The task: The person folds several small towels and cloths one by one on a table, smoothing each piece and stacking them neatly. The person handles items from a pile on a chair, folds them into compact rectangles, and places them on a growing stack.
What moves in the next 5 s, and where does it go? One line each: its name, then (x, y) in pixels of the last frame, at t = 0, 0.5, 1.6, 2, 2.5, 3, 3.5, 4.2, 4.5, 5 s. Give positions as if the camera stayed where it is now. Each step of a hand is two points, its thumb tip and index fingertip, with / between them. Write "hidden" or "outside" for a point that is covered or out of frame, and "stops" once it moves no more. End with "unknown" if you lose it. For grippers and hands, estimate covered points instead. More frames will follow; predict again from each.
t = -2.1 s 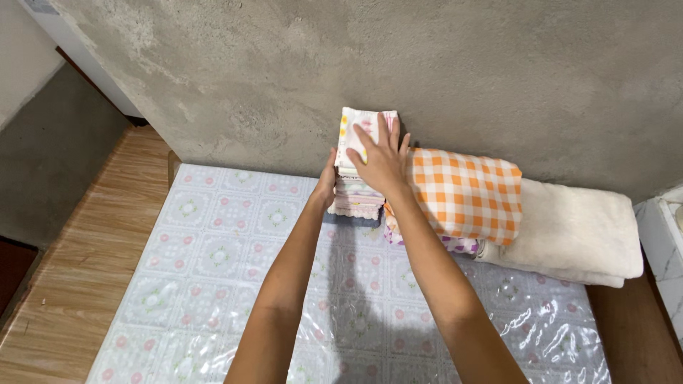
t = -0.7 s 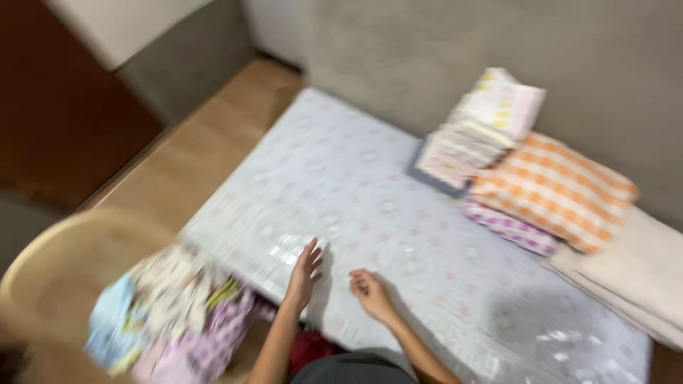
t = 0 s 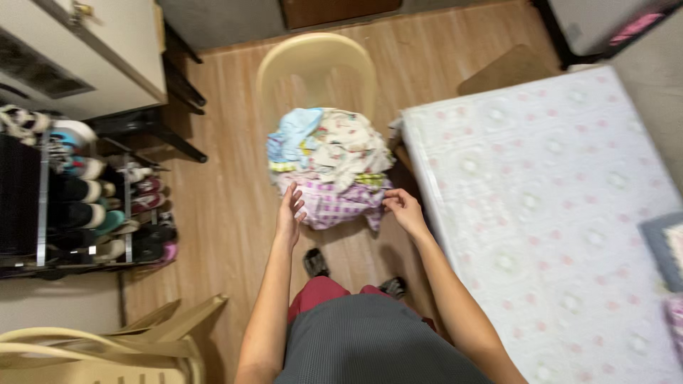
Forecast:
light blue printed hand towel: (292, 135) (292, 135) (332, 180) (405, 185) (489, 240) (577, 220) (615, 211) (599, 211) (580, 235) (677, 185)
left hand: (289, 190)/(293, 184) (287, 187)/(293, 185) (328, 156)/(334, 160) (406, 173)/(410, 174) (464, 210)/(467, 201) (592, 181)/(576, 182) (611, 165)/(623, 168) (612, 196)/(641, 184) (552, 208)/(591, 195) (643, 151)/(678, 154)
right hand: (386, 199)/(385, 194) (317, 178)/(319, 173) (341, 188)/(341, 193) (429, 180)/(424, 175) (533, 242)/(525, 242) (659, 232)/(659, 225) (682, 224)/(679, 211) (626, 226)/(609, 215) (633, 235)/(636, 232) outside

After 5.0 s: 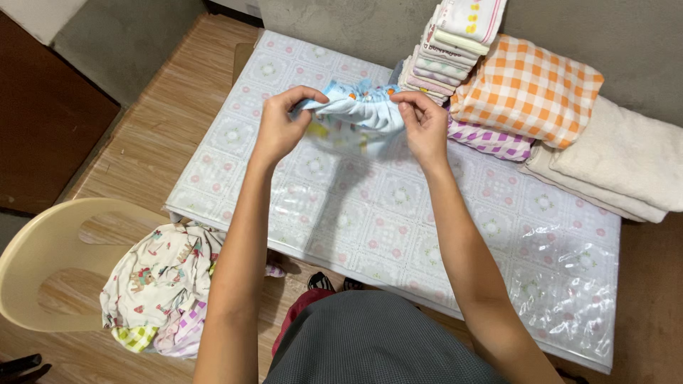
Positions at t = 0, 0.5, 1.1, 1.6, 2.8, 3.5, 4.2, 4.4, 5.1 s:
light blue printed hand towel: (351, 115) (344, 199) (345, 196) (348, 206) (347, 197) (348, 199) (338, 212) stops
left hand: (305, 116)/(322, 103) (330, 248)/(331, 222) (329, 231)/(328, 224) (322, 215)/(321, 211) (328, 203)/(327, 188) (320, 209)/(313, 208) (324, 219)/(321, 212) (335, 221)/(333, 211) (340, 211)/(341, 210)
right hand: (402, 109)/(395, 103) (361, 234)/(366, 226) (372, 231)/(365, 218) (372, 207)/(372, 191) (376, 190)/(376, 182) (382, 202)/(382, 189) (362, 205)/(367, 203) (354, 219)/(354, 212) (346, 229)/(346, 204)

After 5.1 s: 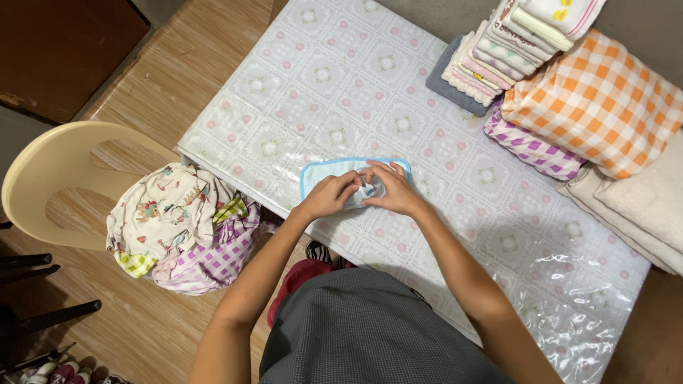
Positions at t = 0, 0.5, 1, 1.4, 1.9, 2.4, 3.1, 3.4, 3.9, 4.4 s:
light blue printed hand towel: (355, 183) (353, 180) (356, 181) (359, 178) (357, 174) (358, 172) (359, 174) (354, 176) (355, 182) (354, 200)
left hand: (358, 187)/(359, 185) (349, 178)/(352, 181) (350, 193)/(342, 158) (335, 181)/(336, 157) (330, 174)/(330, 158) (325, 155)/(322, 166) (338, 182)/(339, 164) (337, 181)/(332, 175) (334, 195)/(324, 193) (321, 242)/(332, 227)
right hand: (361, 206)/(365, 180) (371, 185)/(366, 165) (382, 174)/(377, 168) (391, 177)/(386, 163) (383, 184)/(385, 167) (391, 162)/(389, 170) (384, 164)/(385, 163) (380, 169)/(379, 167) (372, 201)/(371, 193) (393, 230)/(379, 226)

